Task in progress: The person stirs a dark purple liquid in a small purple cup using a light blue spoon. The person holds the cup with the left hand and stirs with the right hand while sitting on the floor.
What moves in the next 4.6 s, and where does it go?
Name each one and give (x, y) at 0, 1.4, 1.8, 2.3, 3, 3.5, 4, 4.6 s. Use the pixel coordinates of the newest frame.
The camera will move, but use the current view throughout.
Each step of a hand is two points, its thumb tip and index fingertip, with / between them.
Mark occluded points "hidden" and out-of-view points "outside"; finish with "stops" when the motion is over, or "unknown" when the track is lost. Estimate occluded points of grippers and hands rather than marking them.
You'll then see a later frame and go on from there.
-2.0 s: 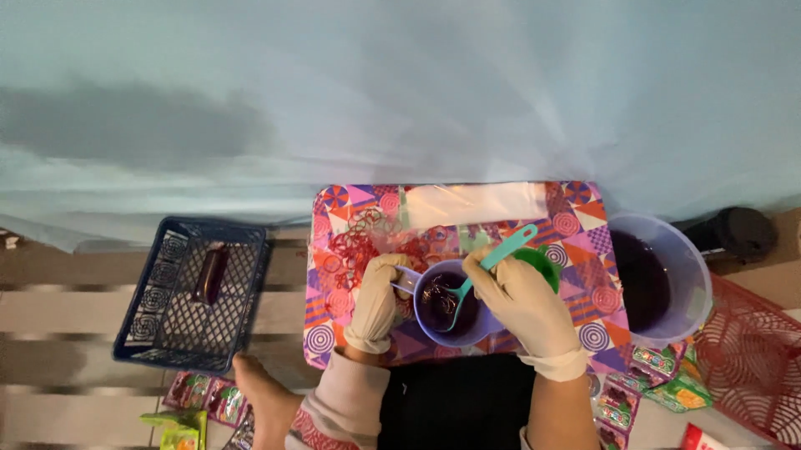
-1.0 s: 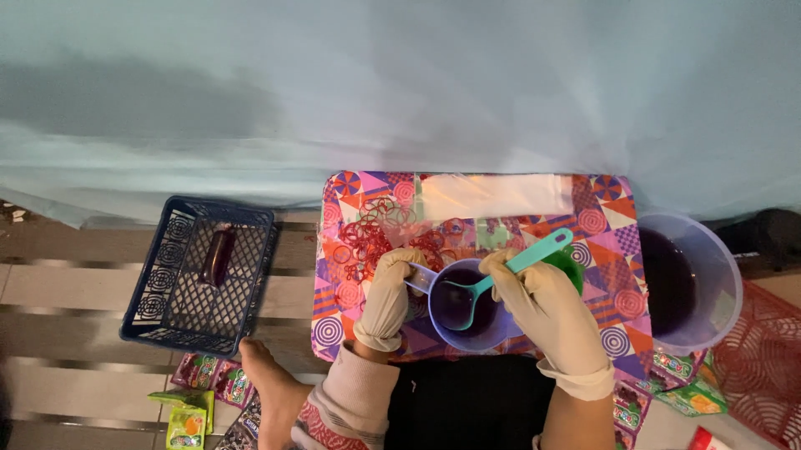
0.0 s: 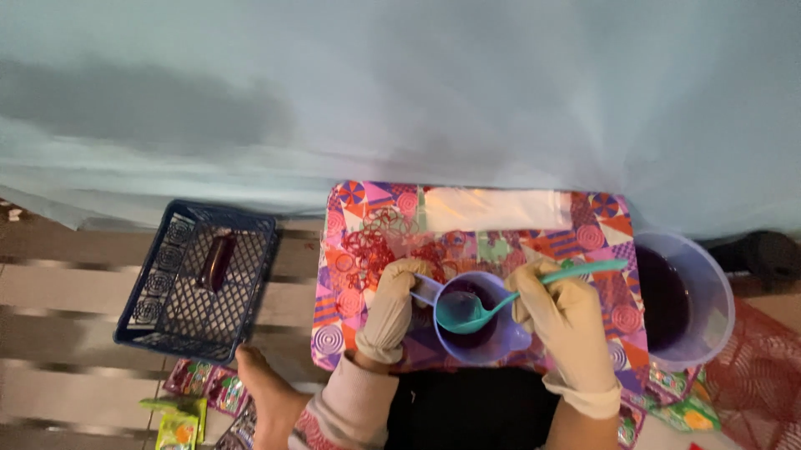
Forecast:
right hand: (519, 271)/(520, 324) (500, 273)/(515, 325) (514, 271)/(510, 314) (513, 268)/(503, 306) (515, 267)/(514, 321) (517, 274)/(518, 325) (512, 272)/(512, 329) (499, 277)/(524, 328)

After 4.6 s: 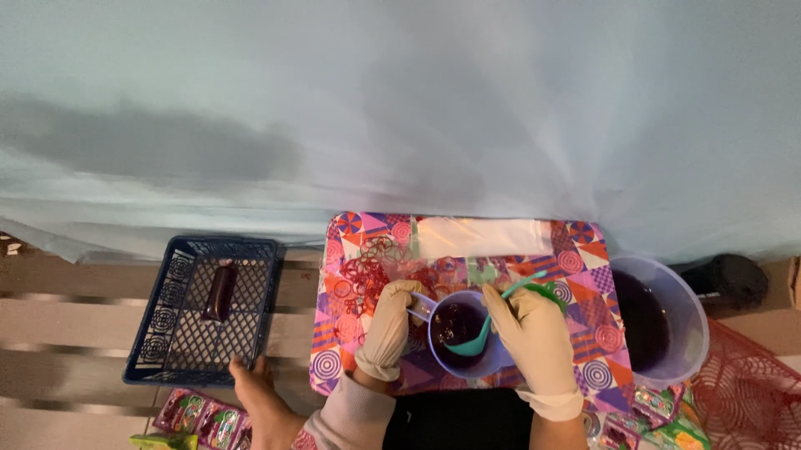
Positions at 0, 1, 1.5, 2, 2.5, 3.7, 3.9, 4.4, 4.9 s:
light blue plastic ladle spoon: (496, 312) (493, 306) (487, 314) (484, 325) (494, 319) (506, 330) (517, 332) (508, 328) (504, 333)
right hand: (486, 292)/(510, 338) (482, 290)/(514, 330) (471, 302)/(509, 338) (469, 306)/(494, 349) (482, 306)/(496, 330) (519, 300)/(516, 331) (535, 296)/(515, 323) (517, 299)/(501, 326) (502, 305)/(505, 331)

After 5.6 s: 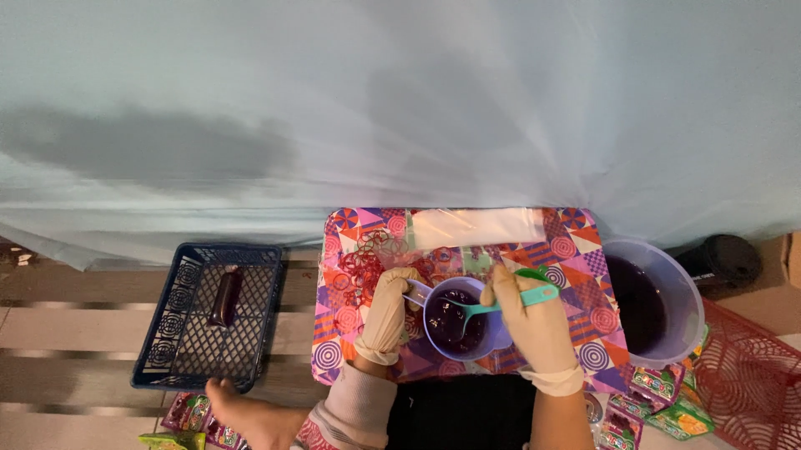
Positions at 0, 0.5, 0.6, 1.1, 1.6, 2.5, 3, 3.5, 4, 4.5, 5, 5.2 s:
small purple plastic cup: (459, 319) (460, 320) (459, 319) (461, 317) (460, 318) (460, 317) (449, 308) (435, 275) (430, 276) (431, 280) (427, 277) (426, 273)
light blue plastic ladle spoon: (493, 305) (492, 310) (497, 309) (505, 307) (504, 308) (495, 297) (480, 289) (477, 276) (495, 278) (515, 268) (495, 279) (473, 276)
left hand: (412, 290)/(410, 302) (411, 289)/(414, 304) (411, 290)/(412, 303) (411, 289)/(416, 300) (412, 289)/(422, 293) (411, 288)/(424, 291) (392, 288)/(404, 286) (377, 283)/(387, 282) (378, 280)/(387, 280) (377, 283)/(385, 281) (371, 283)/(380, 282) (367, 284)/(374, 281)
right hand: (498, 270)/(484, 307) (493, 273)/(485, 320) (501, 270)/(494, 318) (507, 267)/(504, 316) (496, 268)/(501, 318) (480, 273)/(493, 304) (474, 287)/(474, 287) (478, 278)/(470, 278) (508, 265)/(492, 269) (562, 271)/(532, 275) (515, 284)/(492, 287) (484, 282)/(465, 278)

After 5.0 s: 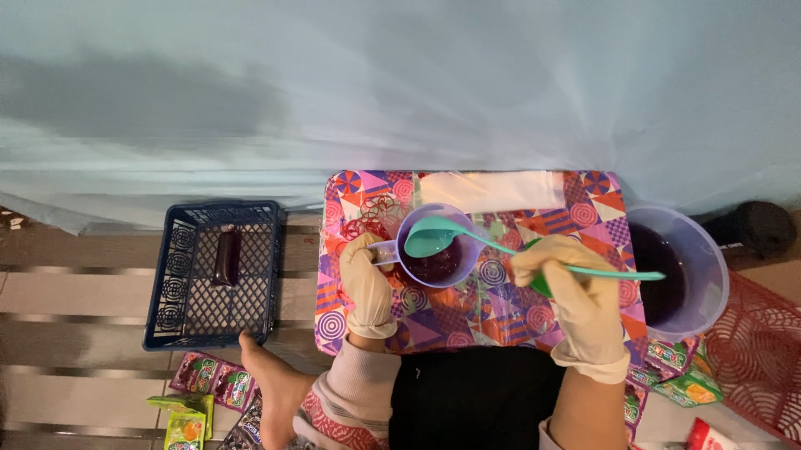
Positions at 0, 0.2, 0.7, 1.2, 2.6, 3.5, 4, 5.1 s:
light blue plastic ladle spoon: (519, 256) (494, 252) (492, 254) (530, 244) (508, 250) (493, 251) (501, 255) (542, 238)
right hand: (544, 264)/(515, 264) (506, 260)/(483, 254) (489, 252)/(477, 250) (550, 239)/(534, 233) (530, 238)/(507, 238) (502, 260)/(478, 249) (510, 251)/(489, 248) (606, 253)/(556, 243)

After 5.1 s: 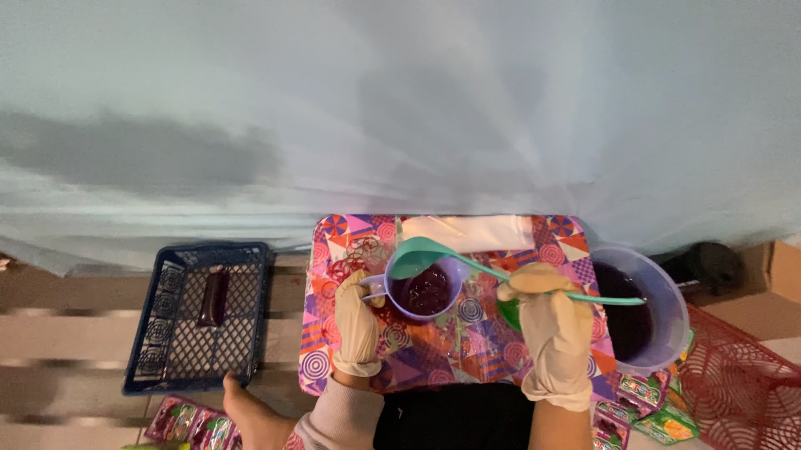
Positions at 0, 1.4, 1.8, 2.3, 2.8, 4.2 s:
light blue plastic ladle spoon: (504, 278) (479, 283) (496, 277) (511, 265) (520, 254) (502, 275)
right hand: (557, 291)/(516, 282) (507, 279)/(483, 275) (541, 280)/(514, 270) (582, 289)/(544, 270) (599, 287)/(556, 271) (545, 278)/(515, 267)

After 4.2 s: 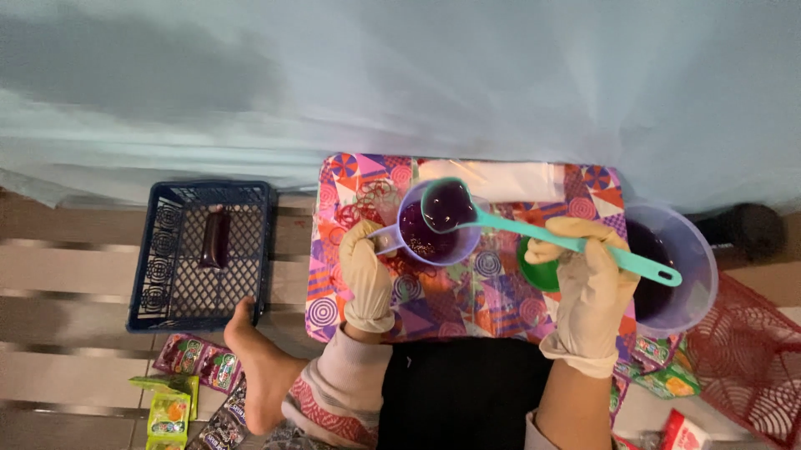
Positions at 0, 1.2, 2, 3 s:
small purple plastic cup: (438, 224) (449, 230) (439, 243) (440, 241)
light blue plastic ladle spoon: (538, 234) (570, 229) (485, 249) (484, 250)
right hand: (592, 240)/(553, 225) (652, 265)/(590, 231) (494, 248)/(485, 247) (495, 245)/(485, 266)

